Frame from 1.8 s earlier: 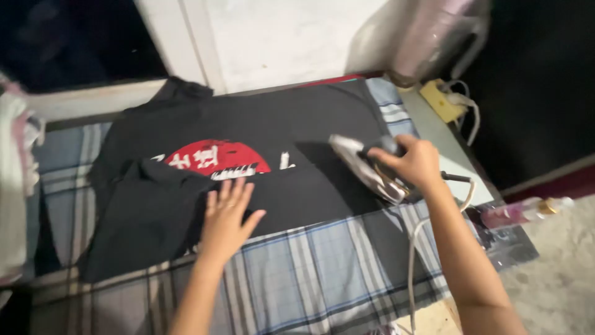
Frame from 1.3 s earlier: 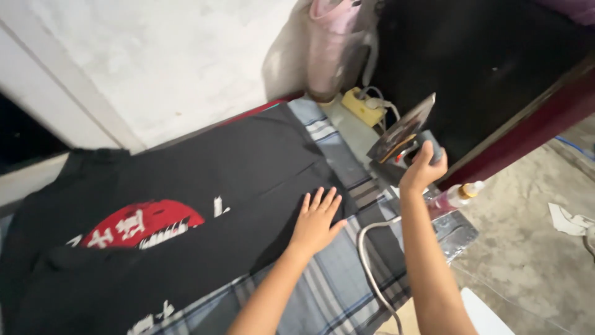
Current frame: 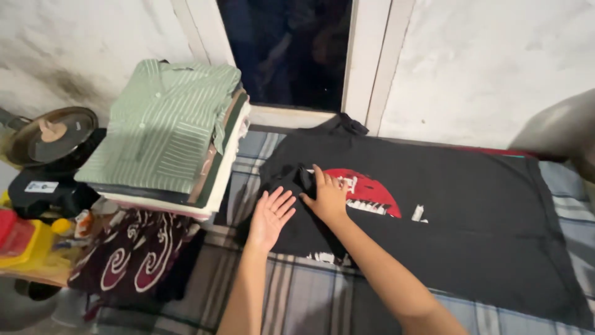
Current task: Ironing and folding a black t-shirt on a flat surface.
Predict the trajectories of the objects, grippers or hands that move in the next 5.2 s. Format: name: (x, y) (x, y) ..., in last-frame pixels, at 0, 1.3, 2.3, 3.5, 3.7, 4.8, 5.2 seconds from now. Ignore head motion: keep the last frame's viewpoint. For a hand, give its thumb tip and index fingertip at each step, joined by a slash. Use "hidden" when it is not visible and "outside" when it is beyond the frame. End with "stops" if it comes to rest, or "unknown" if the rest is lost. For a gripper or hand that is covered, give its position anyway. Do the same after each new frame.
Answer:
black t-shirt with red print: (409, 209) (400, 221) (401, 229) (392, 222) (394, 218) (387, 208) (390, 214)
left hand: (264, 193)/(282, 187) (286, 233)/(280, 196) (275, 231)/(274, 193) (315, 227)/(301, 199) (338, 279)/(342, 239) (296, 251)/(310, 228) (274, 240)/(289, 221)
right hand: (302, 197)/(316, 163) (335, 231)/(346, 209) (330, 229)/(340, 214) (321, 255)/(330, 215) (379, 294)/(380, 243) (534, 276)/(527, 270) (567, 329)/(540, 288)

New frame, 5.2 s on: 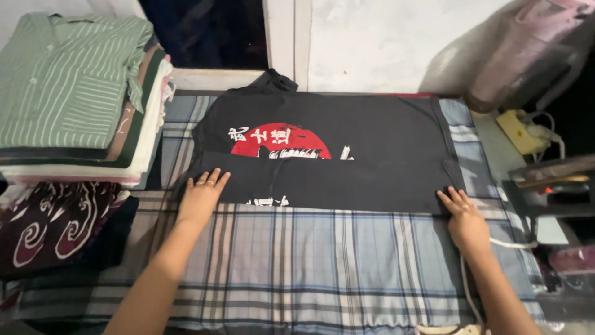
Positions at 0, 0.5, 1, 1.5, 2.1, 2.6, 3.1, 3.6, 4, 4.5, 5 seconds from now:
black t-shirt with red print: (321, 152) (322, 160) (322, 186) (324, 186) (324, 186) (322, 168) (323, 181) (324, 200) (314, 207) (314, 209) (307, 205)
left hand: (212, 192)/(225, 172) (191, 206)/(204, 187) (180, 248)/(201, 223) (384, 240)/(391, 215) (372, 181)/(372, 159) (292, 125)/(295, 109) (276, 130)/(277, 124) (271, 196)/(274, 186) (266, 214)/(268, 210) (240, 188)/(237, 191) (178, 167)/(174, 154)
right hand: (457, 218)/(439, 192) (474, 227)/(454, 200) (469, 258)/(459, 231) (474, 275)/(498, 241) (406, 175)/(413, 155) (427, 127)/(424, 112) (447, 138)/(447, 131) (470, 210)/(467, 203) (466, 225)/(464, 219) (371, 203)/(371, 194) (245, 179)/(251, 162)

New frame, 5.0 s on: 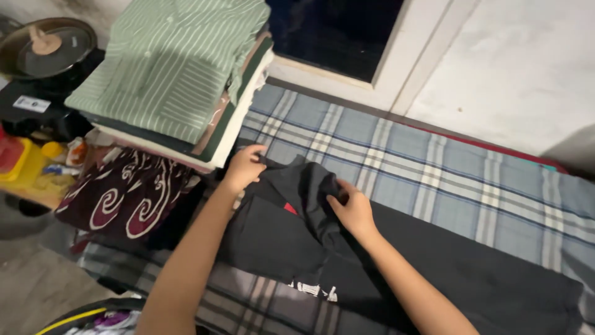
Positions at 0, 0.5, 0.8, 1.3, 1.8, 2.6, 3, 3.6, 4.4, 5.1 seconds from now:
black t-shirt with red print: (390, 251) (393, 253) (393, 265) (399, 264) (382, 258) (401, 253) stops
pink spray bottle: outside outside outside outside outside outside outside outside (330, 187) (517, 277)
left hand: (264, 163)/(263, 148) (262, 177)/(266, 161) (259, 179)/(263, 158) (365, 273)/(375, 260) (354, 262)/(358, 258) (487, 295)/(495, 247) outside outside (271, 192)/(261, 172) (412, 208)/(415, 183)
right hand: (329, 199)/(338, 181) (287, 299)/(267, 287) (288, 318)/(268, 299) (522, 332)/(513, 304) outside/(569, 326) (528, 272)/(552, 254) outside outside (329, 199)/(316, 170) (520, 287)/(520, 252)

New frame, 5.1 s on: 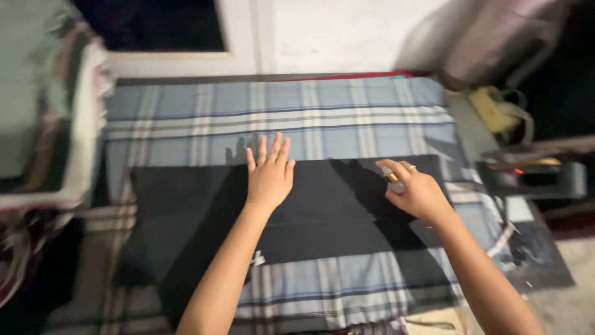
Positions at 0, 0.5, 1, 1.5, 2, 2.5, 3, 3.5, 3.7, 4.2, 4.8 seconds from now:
grey clothes iron: (532, 173) (532, 173) (532, 173) (534, 169) (403, 185) (377, 191) (391, 178) (371, 167) (370, 162) (372, 172) (366, 172)
pink spray bottle: (395, 181) (529, 228) (556, 236) (550, 231) stops
left hand: (292, 162)/(286, 138) (442, 211)/(449, 185) (498, 255)/(508, 227) (443, 208)/(445, 179) (320, 174)/(314, 151) (310, 168)/(306, 150) (309, 170)/(306, 152) (308, 173)/(302, 152) (308, 172)/(301, 153) (305, 172)/(301, 152) (291, 181)/(283, 157)
right hand: (389, 191)/(380, 163) (537, 225)/outside (546, 227)/outside (559, 178)/(584, 182) (403, 181)/(411, 162) (359, 203)/(379, 187) (369, 181)/(389, 167) (347, 167)/(369, 152) (346, 161)/(367, 147) (347, 174)/(369, 159) (340, 167)/(361, 155)

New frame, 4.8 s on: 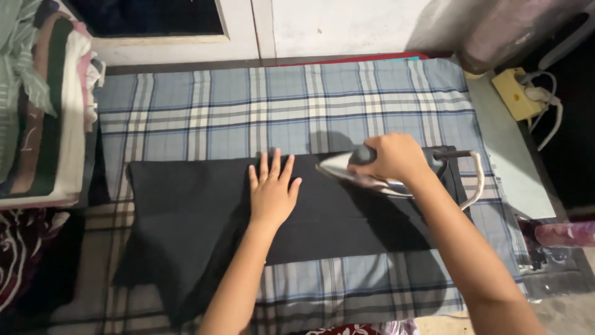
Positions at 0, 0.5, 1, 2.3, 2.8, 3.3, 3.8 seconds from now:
grey clothes iron: (377, 170) (340, 198) (291, 205) (180, 178) (190, 189) (233, 174) (306, 197)
left hand: (299, 180)/(291, 155) (252, 229)/(249, 223) (150, 206)/(126, 194) (131, 212)/(92, 168) (109, 194)/(94, 166) (169, 188)/(155, 157) (199, 188)/(184, 161)
right hand: (350, 167)/(372, 154) (318, 210)/(336, 189) (267, 221)/(280, 193) (135, 183)/(155, 161) (150, 202)/(168, 175) (202, 185)/(217, 162) (277, 205)/(293, 181)

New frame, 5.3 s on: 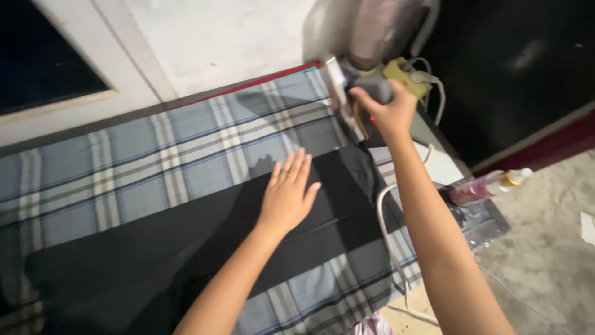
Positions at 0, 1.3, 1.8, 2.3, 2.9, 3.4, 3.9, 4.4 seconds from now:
black t-shirt with red print: (218, 242) (218, 242) (218, 242) (240, 232) (224, 232) (223, 228) (204, 233) (201, 233)
grey clothes iron: (361, 104) (443, 125) (443, 125) hidden hidden hidden hidden hidden
left hand: (319, 185)/(307, 155) (380, 199)/(380, 175) (285, 207)/(284, 184) (117, 312)/(119, 288) (9, 280)/(83, 263) (62, 267)/(62, 243) (70, 289)/(42, 257) (83, 264)/(66, 239)
right hand: (350, 94)/(369, 91) (392, 206)/(399, 199) (300, 224)/(290, 201) (173, 308)/(148, 317) (113, 240)/(110, 239) (138, 214)/(140, 200) (94, 270)/(68, 249) (108, 297)/(74, 247)

